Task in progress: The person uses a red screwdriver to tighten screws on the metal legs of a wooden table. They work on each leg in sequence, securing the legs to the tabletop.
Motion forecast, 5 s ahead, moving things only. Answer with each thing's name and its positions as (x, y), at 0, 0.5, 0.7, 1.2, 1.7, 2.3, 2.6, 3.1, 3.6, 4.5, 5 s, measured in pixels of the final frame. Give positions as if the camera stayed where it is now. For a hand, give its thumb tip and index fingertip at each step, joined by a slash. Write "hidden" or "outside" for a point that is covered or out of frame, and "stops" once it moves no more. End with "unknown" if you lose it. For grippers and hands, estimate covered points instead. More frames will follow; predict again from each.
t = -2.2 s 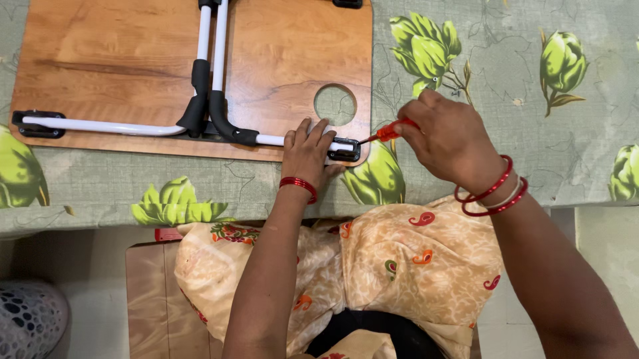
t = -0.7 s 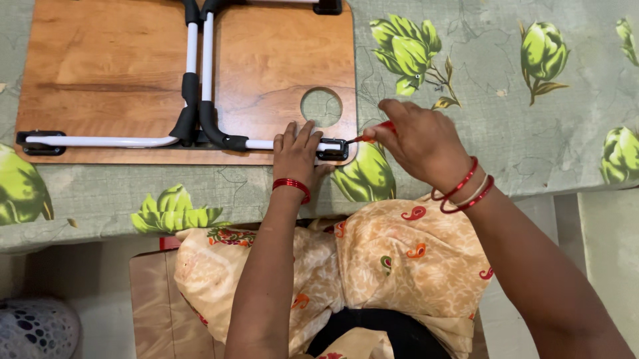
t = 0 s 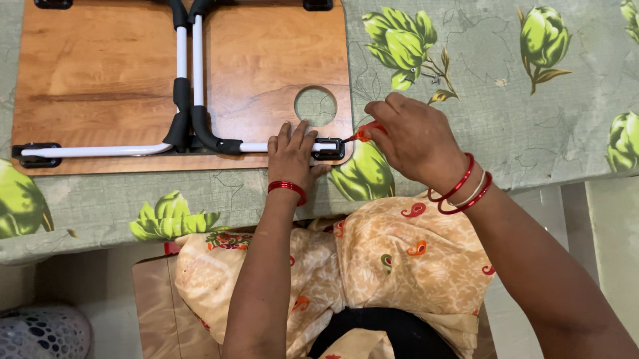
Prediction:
red screwdriver: (369, 132) (369, 129) (371, 125) (371, 126) (373, 129) (372, 136) (376, 128) (372, 132) (373, 133) (435, 119) (466, 123)
left hand: (329, 170)/(313, 131) (329, 170)/(314, 131) (328, 169)/(314, 131) (330, 170)/(314, 131) (329, 170)/(314, 131) (329, 169)/(314, 131) (329, 169)/(313, 131) (328, 169)/(313, 131) (328, 168)/(313, 129) (358, 141)/(354, 121) (369, 130)/(366, 126)
right hand: (366, 132)/(369, 112) (370, 126)/(370, 105) (362, 130)/(369, 106) (364, 134)/(372, 106) (391, 130)/(385, 126) (380, 137)/(371, 120) (369, 137)/(390, 111) (363, 143)/(367, 123) (382, 138)/(377, 123) (458, 118)/(467, 106) (492, 124)/(499, 116)

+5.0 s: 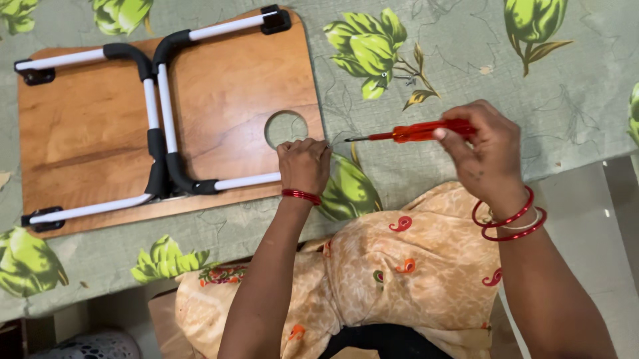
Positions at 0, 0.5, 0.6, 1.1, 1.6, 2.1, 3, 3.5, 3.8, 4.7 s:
red screwdriver: (411, 133) (477, 118) (473, 119) (396, 151) (350, 154) (329, 154) (350, 153) (375, 170) (363, 183) (360, 181)
wooden folding lap table: (166, 121) (166, 121) (166, 121) (166, 121) (166, 121) (166, 121) (166, 121) (153, 126) (160, 127) (162, 127)
left hand: (330, 148)/(328, 144) (376, 121)/(364, 111) (368, 129)/(359, 117) (283, 202)/(276, 173) (293, 185)/(280, 156) (294, 185)/(280, 153) (297, 182)/(284, 150) (304, 166)/(292, 135) (307, 154)/(305, 133) (305, 156)/(303, 130)
right hand: (439, 129)/(446, 120) (515, 121)/(519, 122) (511, 122)/(515, 123) (419, 140)/(424, 133) (365, 144)/(370, 136) (340, 140)/(345, 136) (359, 149)/(372, 141) (398, 184)/(391, 176) (384, 199)/(377, 190) (376, 199)/(375, 187)

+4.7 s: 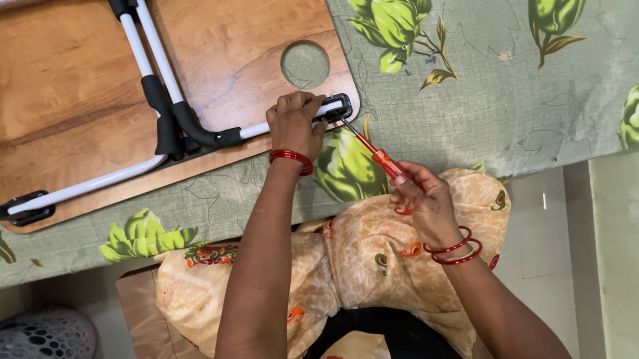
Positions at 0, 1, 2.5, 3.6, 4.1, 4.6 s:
red screwdriver: (381, 159) (370, 169) (362, 175) (366, 173) stops
left hand: (323, 127)/(325, 98) (319, 130)/(328, 101) (327, 138)/(327, 104) (324, 136)/(328, 105) (323, 135)/(328, 103) (328, 140)/(326, 103)
right hand: (399, 178)/(396, 166) (373, 189)/(376, 173) (380, 184)/(364, 186) (385, 183)/(384, 182) (374, 186)/(374, 180) (379, 186)/(378, 182)

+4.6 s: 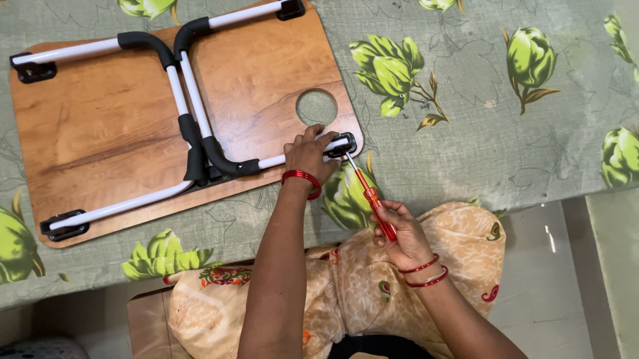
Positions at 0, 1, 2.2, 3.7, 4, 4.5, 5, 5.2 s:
right hand: (384, 209)/(383, 205) (382, 210)/(380, 201) (387, 207)/(374, 205) (382, 216)/(378, 208) (385, 213)/(370, 213) (385, 213)/(371, 208) (382, 213)/(371, 209) (385, 208)/(378, 204)

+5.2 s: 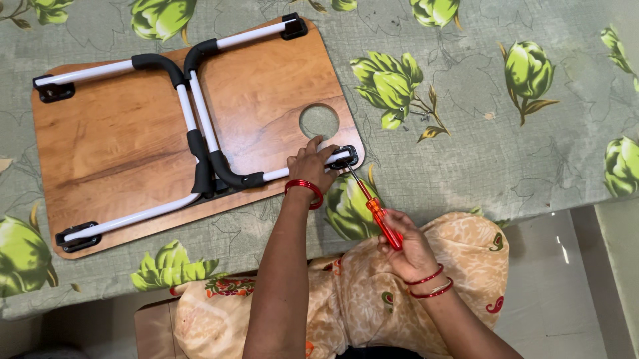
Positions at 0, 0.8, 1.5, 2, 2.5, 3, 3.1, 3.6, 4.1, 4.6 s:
right hand: (393, 216)/(386, 213) (388, 221)/(384, 216) (400, 214)/(381, 216) (400, 215)/(383, 215) (398, 215)/(380, 217) (395, 218)/(377, 218) (387, 221)/(374, 220) (384, 220)/(375, 222) (388, 219)/(377, 223) (391, 220)/(385, 217)

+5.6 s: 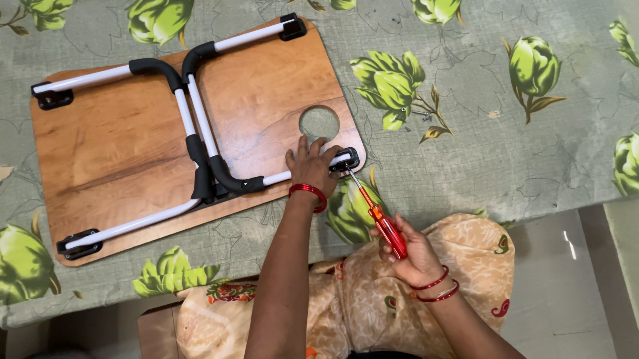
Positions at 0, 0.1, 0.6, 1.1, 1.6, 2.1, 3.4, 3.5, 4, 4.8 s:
right hand: (400, 216)/(384, 221) (396, 219)/(380, 223) (392, 222)/(374, 224) (387, 218)/(369, 224) (385, 219)/(377, 221) (392, 219)/(388, 218) (393, 216)/(375, 228) (386, 222)/(368, 229) (384, 217)/(372, 222) (380, 217)/(373, 218)

